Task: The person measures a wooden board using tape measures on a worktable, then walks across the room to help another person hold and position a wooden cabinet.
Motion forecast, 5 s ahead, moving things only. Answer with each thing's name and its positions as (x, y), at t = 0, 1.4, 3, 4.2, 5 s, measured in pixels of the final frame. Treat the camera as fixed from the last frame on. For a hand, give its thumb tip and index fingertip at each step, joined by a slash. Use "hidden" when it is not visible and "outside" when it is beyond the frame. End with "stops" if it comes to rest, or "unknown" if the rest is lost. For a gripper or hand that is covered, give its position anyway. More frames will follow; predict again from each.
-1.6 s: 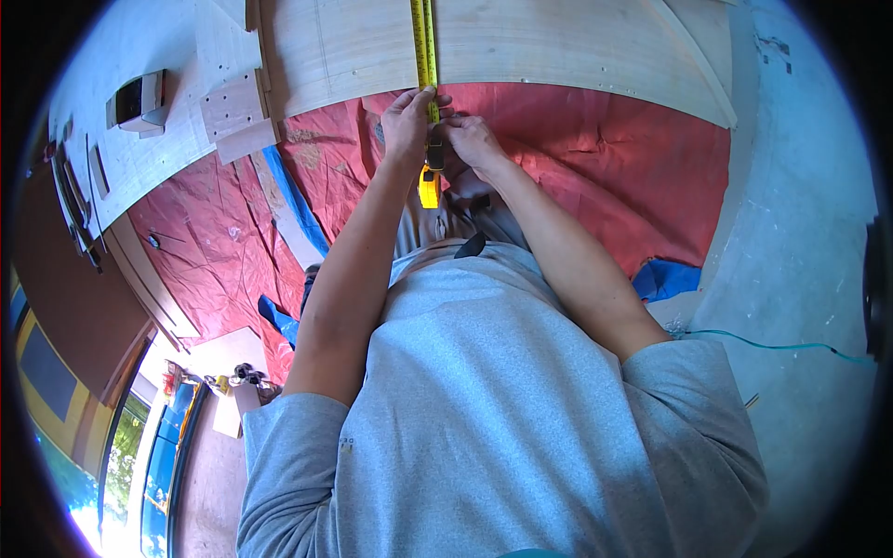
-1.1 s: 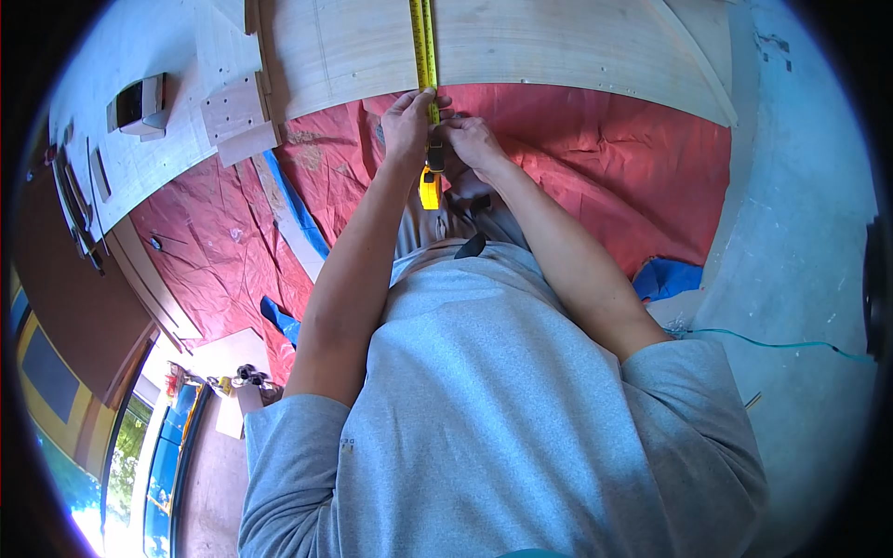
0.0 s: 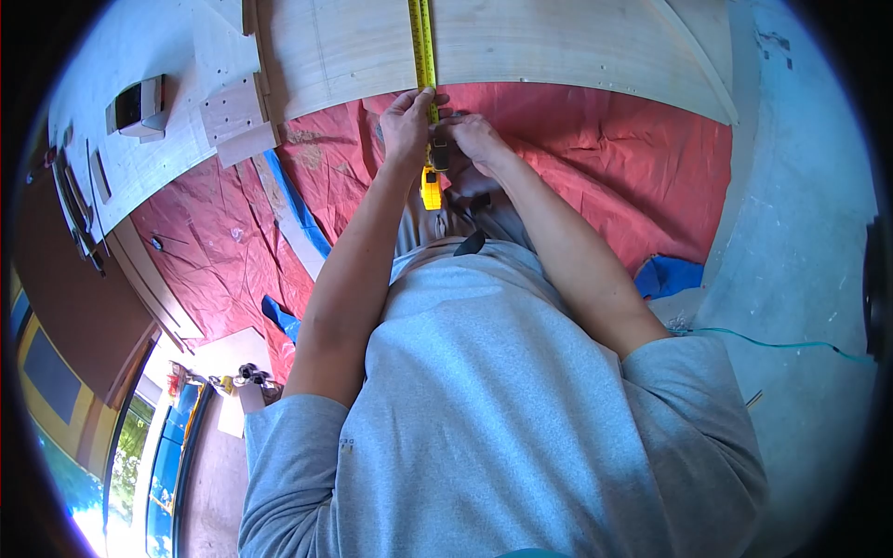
yellow tape measure: (431, 190) (432, 192) (420, 177) (392, 167) (356, 130)
black tape measure: (440, 155) (439, 156) (439, 150) (463, 160) (458, 169)
left hand: (429, 90)/(435, 92) (428, 90)/(435, 92) (430, 148)/(443, 115) (397, 115)/(414, 128) (350, 81)/(368, 88)
right hand: (437, 130)/(428, 132) (436, 129)/(426, 132) (445, 131)/(439, 139) (440, 118)/(434, 121) (453, 112)/(447, 119)

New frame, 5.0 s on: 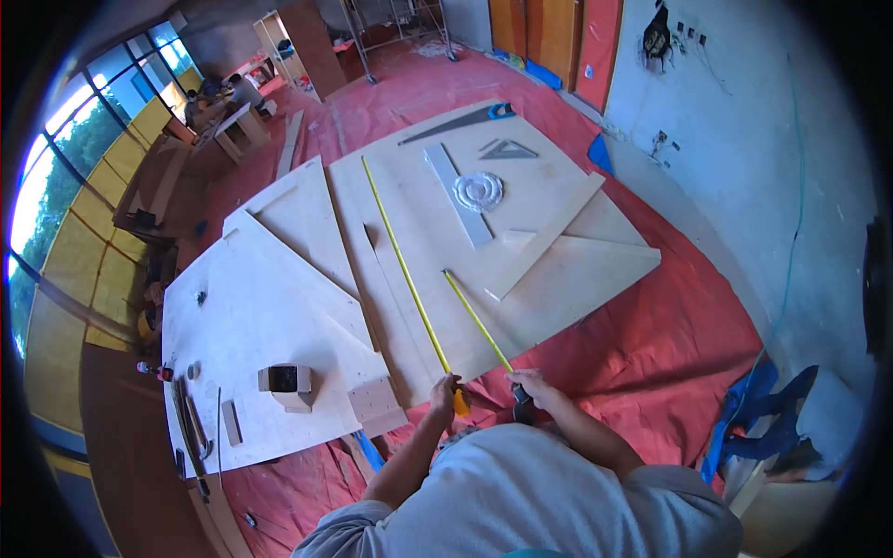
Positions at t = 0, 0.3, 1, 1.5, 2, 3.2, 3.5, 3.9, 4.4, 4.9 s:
yellow tape measure: (459, 402) (462, 402) (477, 384) (481, 385) (495, 396) (503, 396) (500, 386) (504, 386) (510, 385) (510, 382)
black tape measure: (523, 405) (524, 402) (541, 379) (532, 381) (529, 376) (536, 387) hidden hidden hidden hidden
left hand: (449, 373)/(459, 377) (452, 374)/(461, 376) (463, 341)/(480, 354) (462, 334)/(480, 353) (478, 346)/(498, 365) (484, 347)/(504, 364) (479, 342)/(498, 355) (483, 339)/(502, 354) (490, 338)/(509, 353) (489, 336)/(508, 350)
right hand: (508, 374)/(507, 380) (512, 372)/(513, 381) (529, 344)/(519, 358) (519, 346)/(510, 361) (521, 353)/(519, 341) (532, 366)/(533, 343) (536, 361)/(535, 342) (533, 365)/(539, 343) (540, 364)/(545, 345) (538, 362)/(545, 351)

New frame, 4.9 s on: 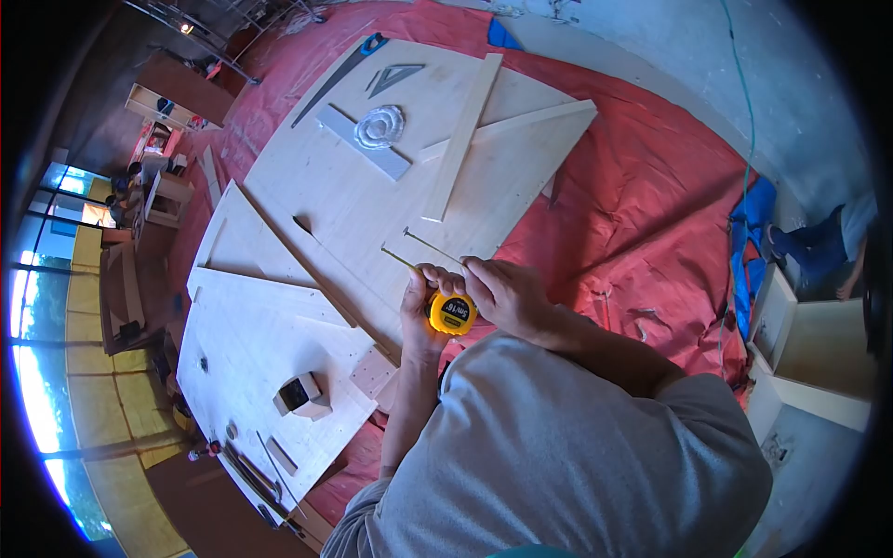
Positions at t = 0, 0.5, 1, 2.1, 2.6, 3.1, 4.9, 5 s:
yellow tape measure: (452, 311) (450, 310) (448, 316) (506, 359) (641, 365) (703, 413) (410, 246) (418, 236)
black tape measure: hidden hidden hidden (580, 386) (713, 447) (730, 472) hidden hidden
left hand: (408, 274)/(434, 279) (406, 272)/(432, 277) (407, 276)/(430, 280) (523, 336)/(520, 346) (659, 371)/(664, 374) (723, 412)/(721, 414) (410, 248)/(402, 240) (412, 248)/(402, 241)
right hand: (469, 279)/(469, 264) (469, 275)/(467, 261) (472, 282)/(468, 266) (578, 344)/(552, 353) (735, 409)/(725, 403) (756, 455)/(751, 442) (600, 340)/(603, 343) (610, 366)/(610, 366)

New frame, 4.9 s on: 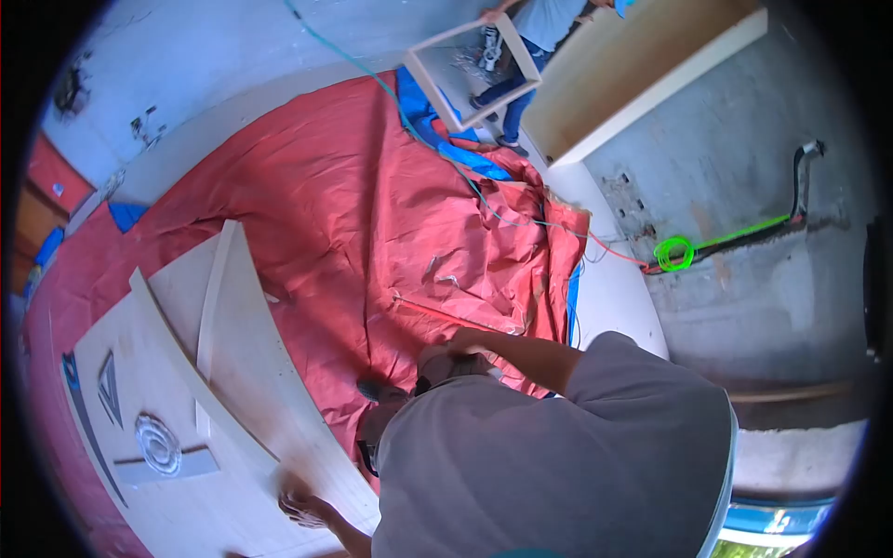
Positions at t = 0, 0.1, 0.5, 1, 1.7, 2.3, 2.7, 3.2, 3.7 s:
black tape measure: hidden hidden hidden (565, 367) (622, 314) (640, 264) hidden hidden hidden
left hand: (293, 493)/(283, 496) (294, 493)/(284, 497) (349, 423)/(339, 423) (451, 310)/(443, 310) (535, 274)/(530, 270) (575, 252)/(565, 248) (626, 252)/(617, 255) (656, 246)/(652, 244) (647, 214)/(641, 213)
right hand: (448, 356)/(451, 351) (477, 359)/(476, 357) (526, 358)/(520, 360) (562, 353)/(552, 355) (622, 300)/(614, 307) (645, 259)/(637, 257) (667, 273)/(661, 272) (695, 259)/(690, 258) (685, 225)/(680, 226)

